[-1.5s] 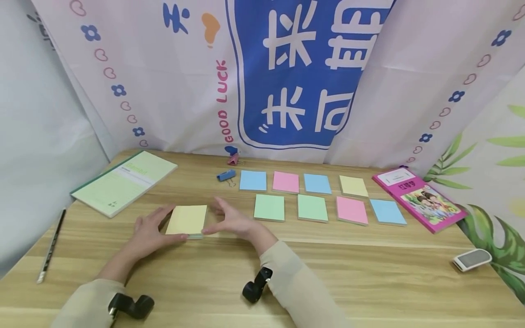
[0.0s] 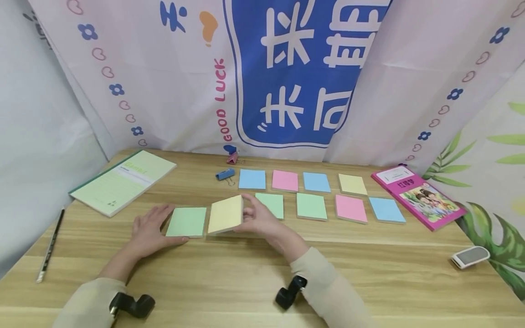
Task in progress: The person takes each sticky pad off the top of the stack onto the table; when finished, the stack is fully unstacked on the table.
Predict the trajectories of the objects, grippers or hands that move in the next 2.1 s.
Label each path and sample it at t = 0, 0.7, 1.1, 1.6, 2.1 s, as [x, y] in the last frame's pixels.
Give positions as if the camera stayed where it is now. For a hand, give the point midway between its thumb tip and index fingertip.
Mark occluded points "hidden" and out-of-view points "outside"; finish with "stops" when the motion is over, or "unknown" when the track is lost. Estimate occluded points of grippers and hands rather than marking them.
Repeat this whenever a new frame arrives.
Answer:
yellow sticky pad: [226, 214] [336, 213] [391, 226] [397, 241] [394, 240]
right hand: [231, 211] [342, 213] [400, 226] [406, 242] [405, 234]

